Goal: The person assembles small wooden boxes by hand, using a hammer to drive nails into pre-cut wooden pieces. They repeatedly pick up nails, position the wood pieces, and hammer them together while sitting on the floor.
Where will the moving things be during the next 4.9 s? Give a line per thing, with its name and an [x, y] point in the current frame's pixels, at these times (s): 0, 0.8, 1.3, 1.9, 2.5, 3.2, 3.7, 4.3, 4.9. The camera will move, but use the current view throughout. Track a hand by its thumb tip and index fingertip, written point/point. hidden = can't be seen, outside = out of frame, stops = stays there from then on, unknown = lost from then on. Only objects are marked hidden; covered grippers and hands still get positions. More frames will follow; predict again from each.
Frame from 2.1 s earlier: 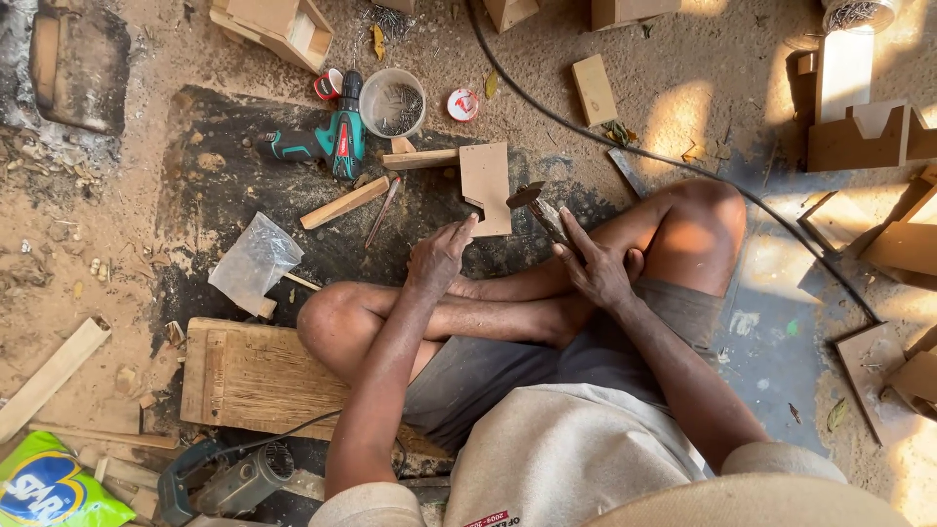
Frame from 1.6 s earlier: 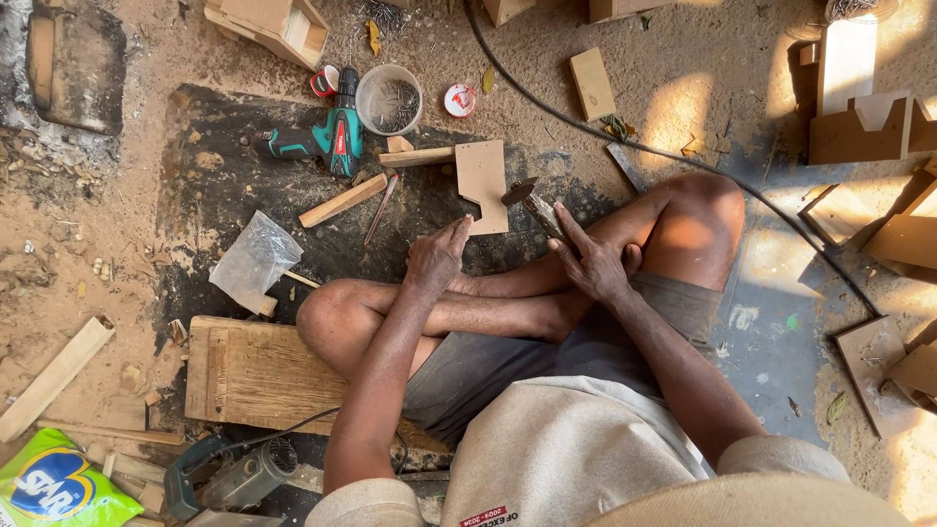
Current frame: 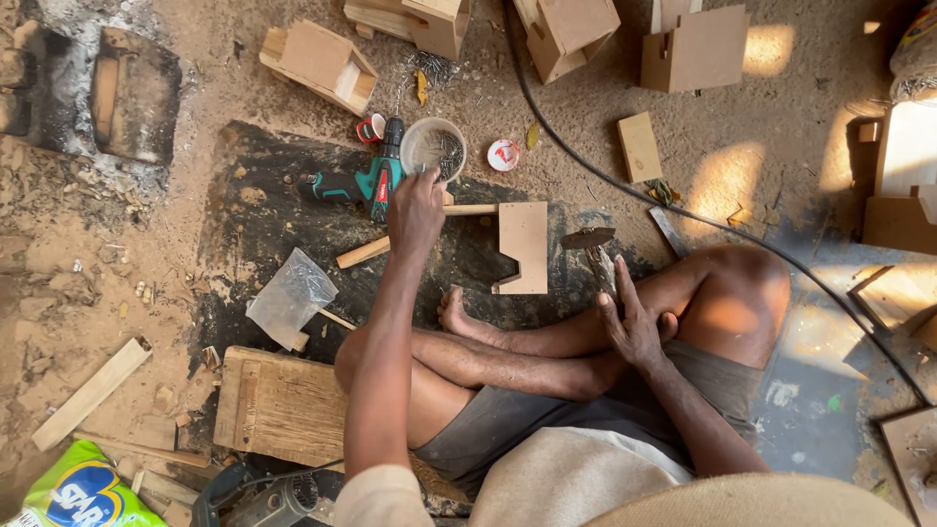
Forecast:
hammer with wooden handle: [597, 259] [590, 255] [589, 259] [595, 278] [599, 281] [598, 276] [598, 278] [578, 303] [544, 324]
left hand: [442, 188]/[439, 171] [437, 154]/[437, 152] [459, 208]/[458, 205] [483, 295]/[483, 281] [500, 312]/[503, 304] [503, 304]/[499, 291] [502, 304]/[499, 293] [508, 306]/[500, 297] [509, 307]/[501, 296]
right hand: [604, 299]/[624, 259] [597, 291]/[615, 253] [597, 297]/[613, 259] [604, 318]/[620, 276] [605, 321]/[625, 278] [605, 316]/[623, 276] [605, 316]/[621, 276] [594, 342]/[604, 299] [572, 356]/[564, 320]

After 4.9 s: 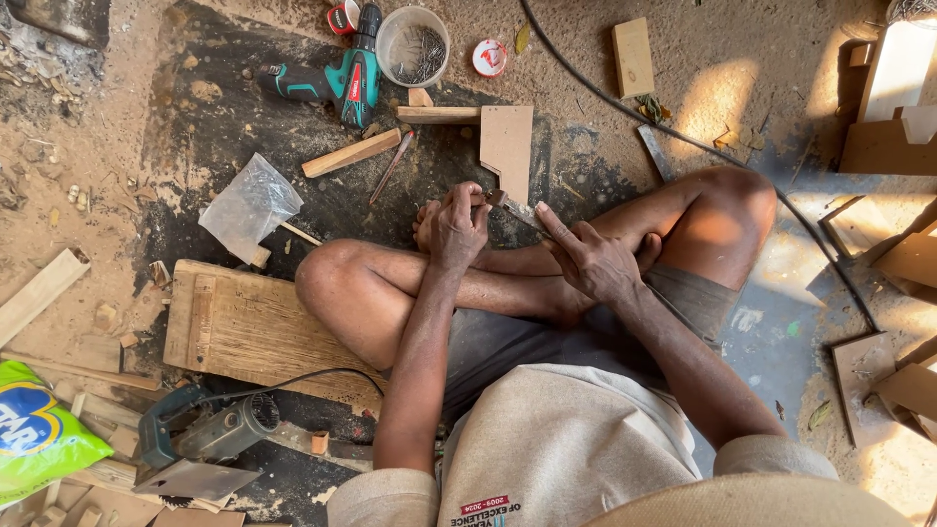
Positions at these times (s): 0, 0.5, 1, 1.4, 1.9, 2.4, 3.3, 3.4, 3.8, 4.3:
hammer with wooden handle: [521, 214] [522, 211] [520, 215] [526, 211] [525, 218] [542, 203] [533, 209] [527, 209] [536, 208] [555, 201]
left hand: [486, 206]/[478, 192] [487, 205]/[479, 190] [487, 203]/[479, 190] [484, 205]/[468, 169] [490, 202]/[460, 156] [497, 198]/[473, 165] [493, 198]/[475, 175] [494, 199]/[476, 176] [498, 200]/[481, 179] [494, 203]/[492, 182]
right hand: [548, 249]/[543, 209] [548, 247]/[547, 204] [551, 250]/[544, 210] [554, 246]/[553, 204] [558, 247]/[548, 211] [571, 236]/[569, 198] [560, 241]/[554, 201] [561, 243]/[552, 205] [558, 243]/[557, 203] [573, 241]/[579, 198]

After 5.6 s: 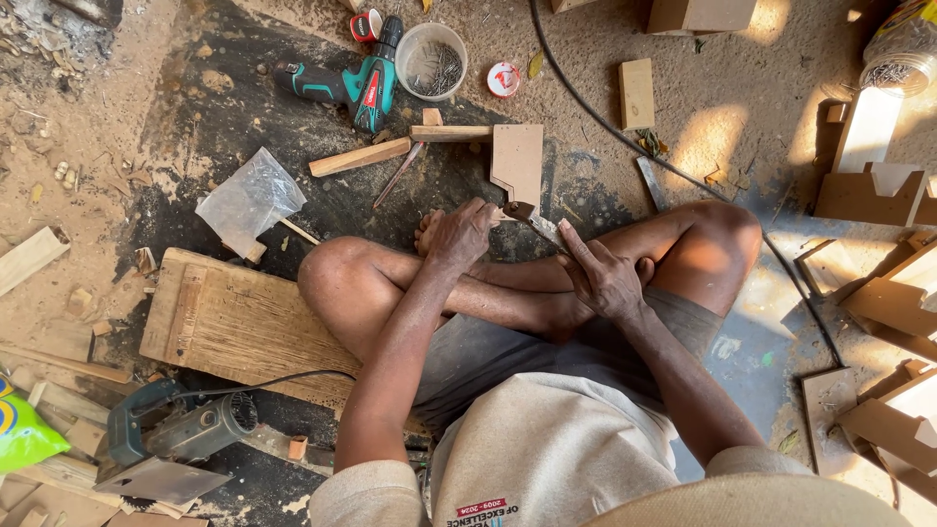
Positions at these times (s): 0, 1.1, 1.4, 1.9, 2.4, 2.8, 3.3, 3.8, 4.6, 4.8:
hammer with wooden handle: [542, 225] [550, 229] [546, 226] [532, 230] [532, 231] [530, 232] [532, 232] [596, 191] [599, 202] [599, 202]
partly assembled wooden box with notched panel: [512, 162] [514, 163] [513, 164] [513, 164] [512, 165] [512, 165] [511, 166] [502, 181] [497, 216] [500, 216]
left hand: [483, 218]/[491, 201] [487, 214]/[491, 205] [487, 217]/[490, 211] [490, 212]/[491, 208] [487, 221]/[489, 218] [488, 221]/[490, 219] [490, 220]/[493, 212] [495, 204]/[493, 197] [513, 261]/[474, 217] [516, 254]/[475, 211]
right hand: [560, 262]/[567, 222] [561, 261]/[572, 225] [559, 262]/[570, 226] [559, 262]/[557, 224] [560, 266]/[555, 228] [561, 267]/[550, 234] [563, 269]/[557, 230] [589, 223]/[634, 192] [536, 241]/[536, 195] [531, 245]/[536, 193]

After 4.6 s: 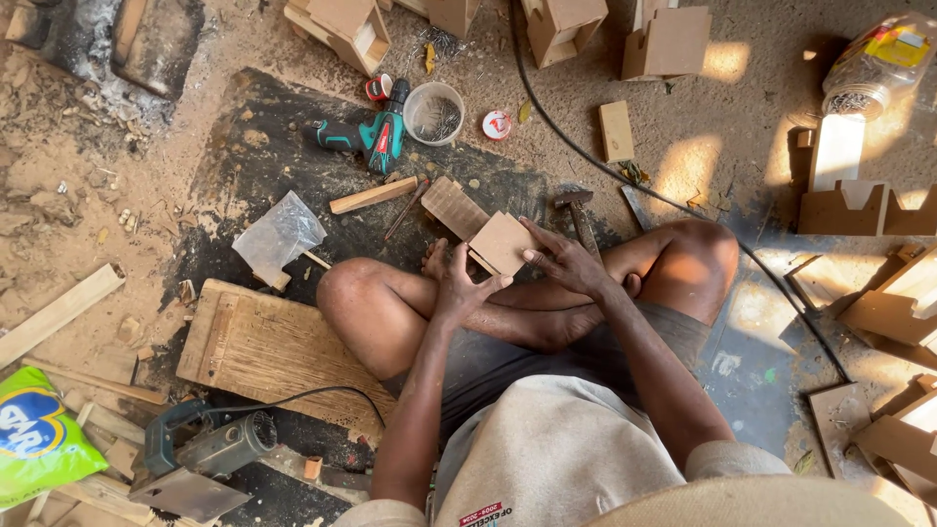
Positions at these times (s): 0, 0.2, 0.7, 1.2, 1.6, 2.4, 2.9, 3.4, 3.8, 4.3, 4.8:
partly assembled wooden box with notched panel: [492, 237] [494, 236] [496, 237] [497, 218] [488, 190] stops
left hand: [506, 277]/[472, 239] [509, 270]/[472, 234] [508, 266]/[486, 240] [512, 262]/[515, 211] [514, 246]/[525, 205] [492, 249]/[492, 226] [491, 248]/[491, 230] [491, 248]/[492, 226] [491, 248]/[492, 224] [493, 256]/[475, 242] [501, 256]/[487, 247]
right hand: [525, 256]/[525, 216] [520, 259]/[524, 214] [522, 260]/[527, 219] [535, 267]/[535, 234] [516, 241]/[542, 196] [511, 229]/[512, 214] [512, 230]/[513, 216] [513, 226]/[513, 222] [510, 222]/[509, 221] [507, 219]/[509, 215] [512, 221]/[512, 209]

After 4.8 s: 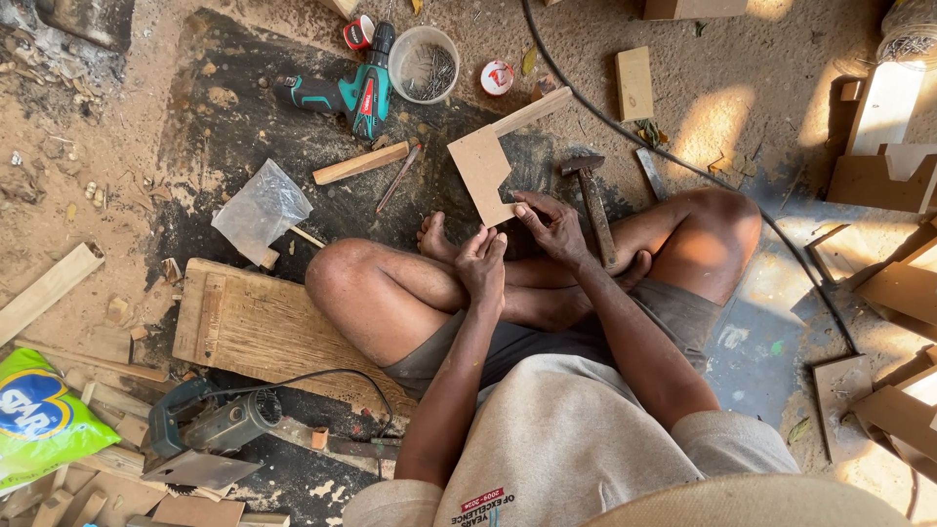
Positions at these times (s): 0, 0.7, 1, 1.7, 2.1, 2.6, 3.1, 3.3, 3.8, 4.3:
left hand: [503, 238]/[488, 226] [484, 222]/[490, 225] [458, 204]/[459, 204] [430, 70]/[418, 71] [423, 68]/[416, 58] [423, 71]/[431, 60] [466, 198]/[471, 190] [475, 216]/[480, 209] [480, 223]/[484, 210] [481, 223]/[482, 210]

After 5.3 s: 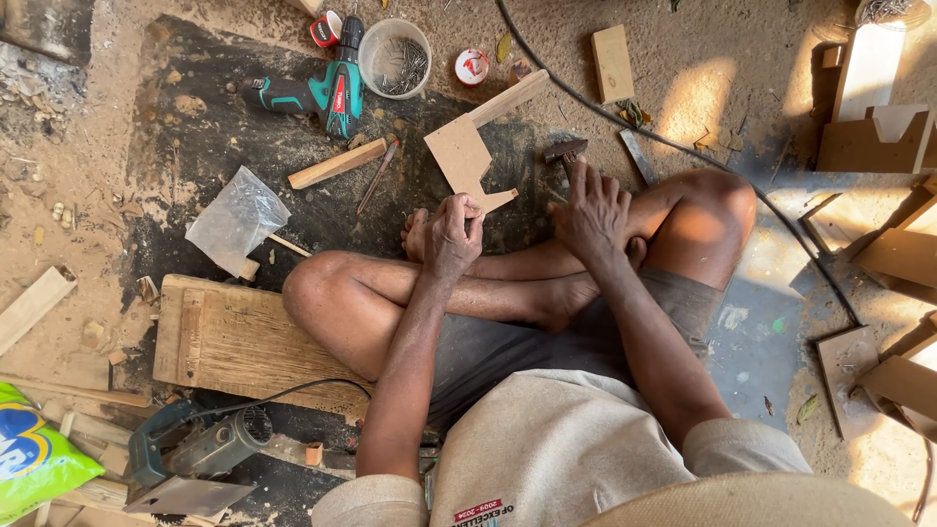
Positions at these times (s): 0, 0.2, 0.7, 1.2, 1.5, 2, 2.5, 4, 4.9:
hammer with wooden handle: [574, 176] [577, 169] [527, 215] [518, 216] [516, 218] [520, 214] [517, 218] [512, 150] [514, 150]
right hand: [552, 204]/[577, 162] [575, 205]/[597, 185] [538, 254]/[538, 206] [535, 253]/[528, 211] [533, 254]/[523, 213] [532, 251]/[529, 208] [532, 255]/[525, 212] [496, 200]/[531, 140] [498, 203]/[532, 141]

